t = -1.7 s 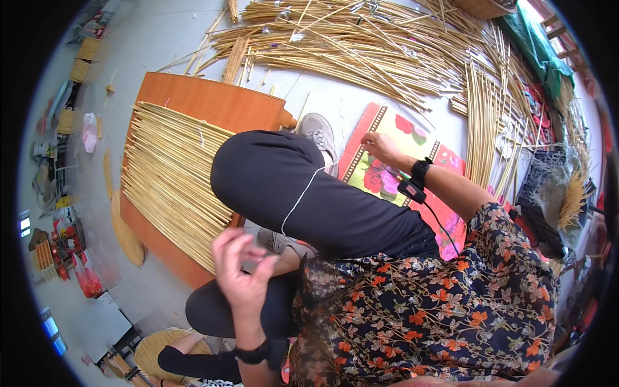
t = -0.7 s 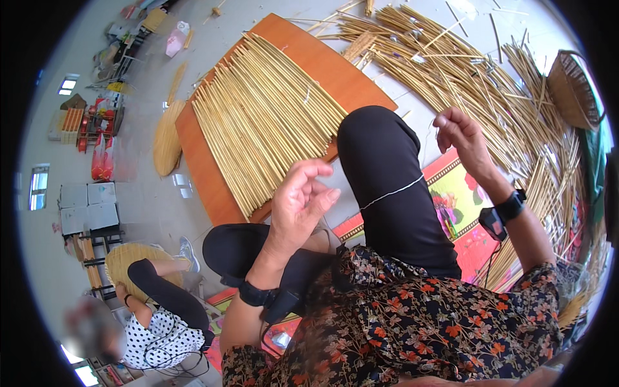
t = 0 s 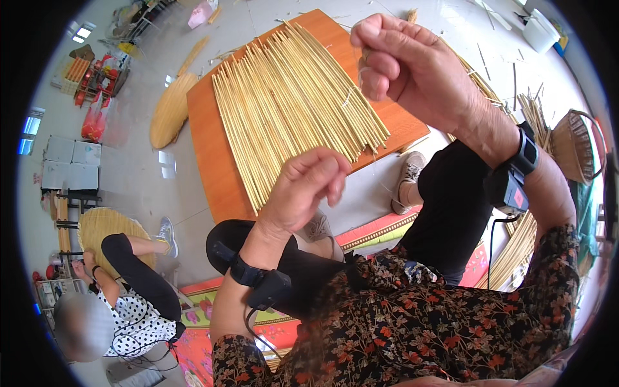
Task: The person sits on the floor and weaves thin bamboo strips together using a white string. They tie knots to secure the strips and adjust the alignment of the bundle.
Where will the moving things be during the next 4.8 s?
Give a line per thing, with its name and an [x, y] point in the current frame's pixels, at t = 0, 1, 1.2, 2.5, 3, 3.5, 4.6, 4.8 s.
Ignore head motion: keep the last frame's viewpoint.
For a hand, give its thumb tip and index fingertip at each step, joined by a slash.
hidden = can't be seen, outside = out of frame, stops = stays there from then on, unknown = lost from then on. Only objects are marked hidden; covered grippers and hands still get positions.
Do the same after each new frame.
white string: [354, 116] [320, 98] [314, 92] [341, 89] [325, 98] [329, 102] [305, 90] [296, 85]
left hand: [331, 158]/[347, 167] [290, 96]/[304, 108] [276, 86]/[291, 96] [327, 95]/[344, 111] [315, 90]/[325, 92] [303, 86]/[315, 88] [283, 79]/[293, 81] [261, 74]/[269, 76]
right hand: [365, 23]/[351, 47] [339, 85]/[344, 97] [343, 91]/[349, 100] [347, 57]/[342, 74] [335, 126]/[326, 113] [343, 79]/[338, 92] [319, 107]/[323, 105] [327, 100]/[332, 101]

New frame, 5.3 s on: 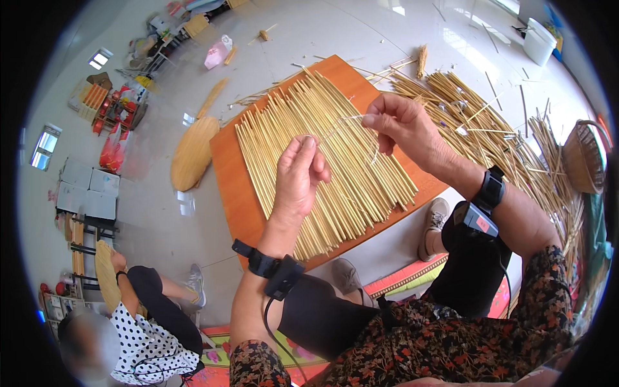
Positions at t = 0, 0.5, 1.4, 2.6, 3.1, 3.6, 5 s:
white string: [340, 123] [348, 130] [345, 142] [343, 144] [340, 147] [340, 152] [345, 147]
left hand: [309, 139]/[317, 142] [302, 141]/[301, 133] [326, 150]/[329, 153] [303, 142]/[311, 144] [327, 149]/[332, 147] [328, 150]/[334, 153] [329, 151]/[332, 152]
right hand: [368, 118]/[372, 125] [367, 122]/[372, 129] [366, 139]/[367, 134] [377, 150]/[374, 142] [347, 145]/[343, 145] [345, 154]/[340, 154] [358, 137]/[355, 133]

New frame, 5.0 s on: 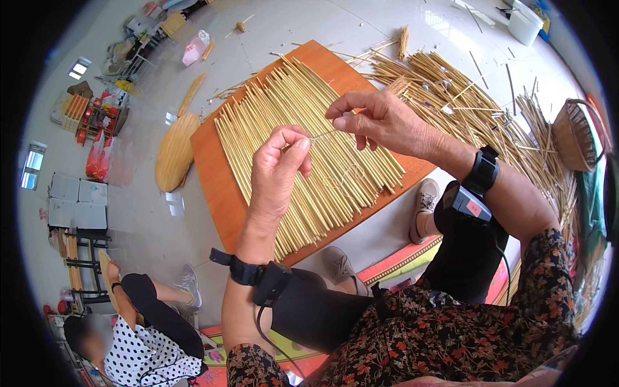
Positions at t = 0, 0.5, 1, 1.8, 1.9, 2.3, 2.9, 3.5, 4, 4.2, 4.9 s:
white string: [322, 135] [318, 147] [323, 139] [327, 131] [320, 138] [282, 181] [314, 184] stops
left hand: [304, 141]/[309, 142] [297, 140]/[300, 140] [290, 137]/[295, 138] [253, 184]/[255, 188] [225, 201]/[227, 204] [183, 233]/[185, 233] [226, 195]/[218, 183] [368, 159]/[372, 139] [369, 168]/[372, 145] [368, 166]/[371, 144] [322, 194]/[314, 173]
right hand: [335, 124]/[332, 120] [332, 148]/[332, 152] [348, 134]/[344, 129] [428, 56]/[425, 62] [441, 57]/[437, 62] [401, 95]/[403, 103] [424, 123]/[425, 124] [497, 203]/[486, 206] [499, 201]/[486, 208] [500, 200]/[488, 206] [510, 209]/[498, 208]

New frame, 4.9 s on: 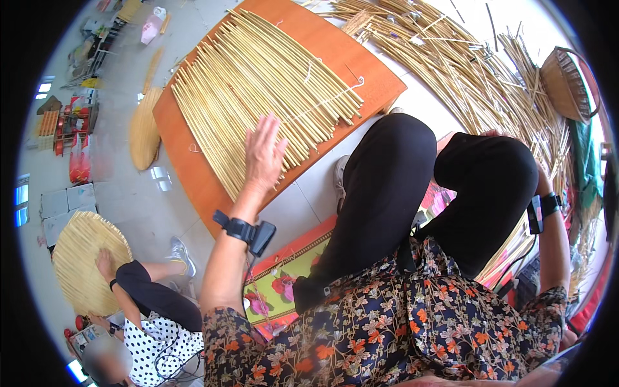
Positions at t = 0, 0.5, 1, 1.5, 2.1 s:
left hand: [286, 139]/[275, 117] [338, 136]/[330, 114] [337, 139]/[329, 112] [287, 190]/[271, 170] [259, 196]/[237, 186]
right hand: [512, 148]/[497, 146] [496, 142]/[482, 138] [497, 141]/[484, 135] [486, 123]/[478, 128] [479, 127]/[469, 135]

